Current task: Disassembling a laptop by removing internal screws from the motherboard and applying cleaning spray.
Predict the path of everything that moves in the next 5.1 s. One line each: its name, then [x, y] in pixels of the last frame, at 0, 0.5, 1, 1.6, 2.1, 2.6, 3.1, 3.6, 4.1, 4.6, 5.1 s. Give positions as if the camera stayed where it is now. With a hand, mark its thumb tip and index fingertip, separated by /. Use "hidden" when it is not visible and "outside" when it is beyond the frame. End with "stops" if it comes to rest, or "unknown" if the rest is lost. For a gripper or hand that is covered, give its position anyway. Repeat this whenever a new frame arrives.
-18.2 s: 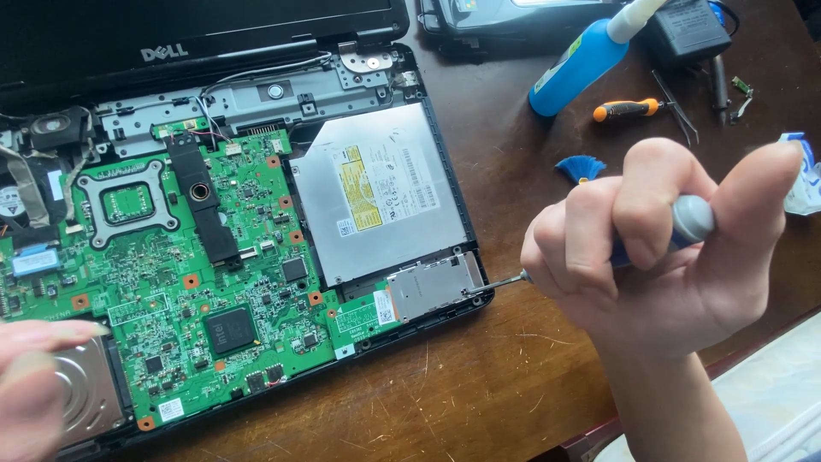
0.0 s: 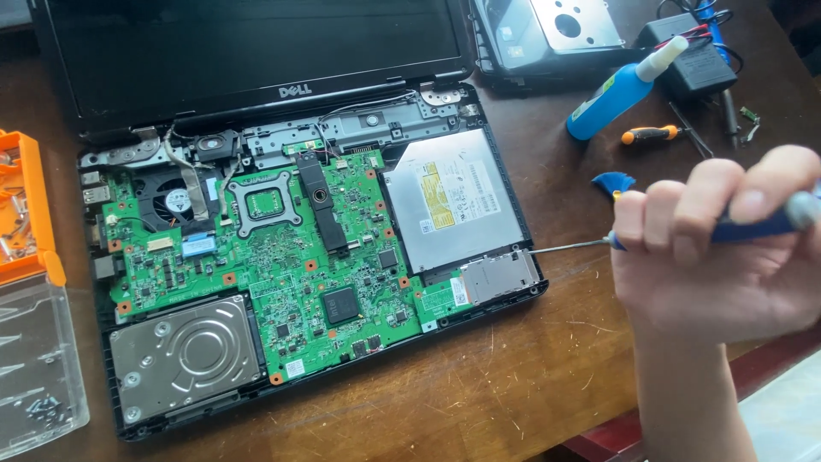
blue-handled screwdriver: [667, 234] [641, 245] [647, 250] [564, 409] [522, 366] [488, 332] [592, 255] [557, 255] [575, 121] outside [485, 21]
small green card reader board with metal cage: [477, 285] [477, 285] [477, 285] [477, 285] [477, 285] [477, 285] [464, 292] [487, 278] [558, 175] [558, 77] [513, 35]
right hand: [818, 221]/[739, 223] [793, 227]/[673, 256] [790, 240]/[690, 262] [641, 410]/[693, 393] unknown

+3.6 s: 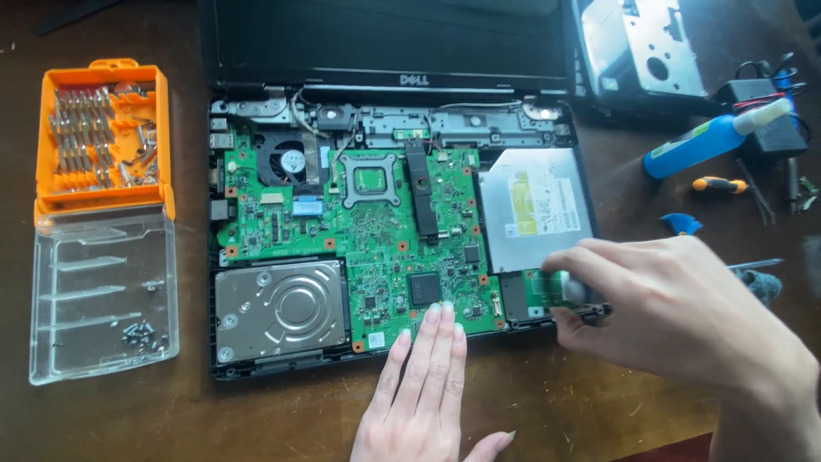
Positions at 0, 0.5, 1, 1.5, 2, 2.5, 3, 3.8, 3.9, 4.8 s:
blue-handled screwdriver: [654, 278] [679, 160] [684, 27] [618, 52] [544, 80] outside [332, 7] [332, 16] [327, 14] [324, 18]
small green card reader board with metal cage: [564, 290] [643, 207] [657, 116] [605, 70] hidden hidden hidden hidden hidden hidden
left hand: [527, 435]/[458, 331] [459, 367]/[467, 331] [463, 365]/[474, 333] [467, 365]/[477, 334] [471, 364]/[478, 336] [476, 370]/[479, 340] stops
right hand: [568, 306]/[558, 271] [627, 178]/[668, 207] [623, 61]/[686, 73] [586, 35]/[629, 29] [491, 103]/[523, 85] [443, 21]/outside outside outside outside outside

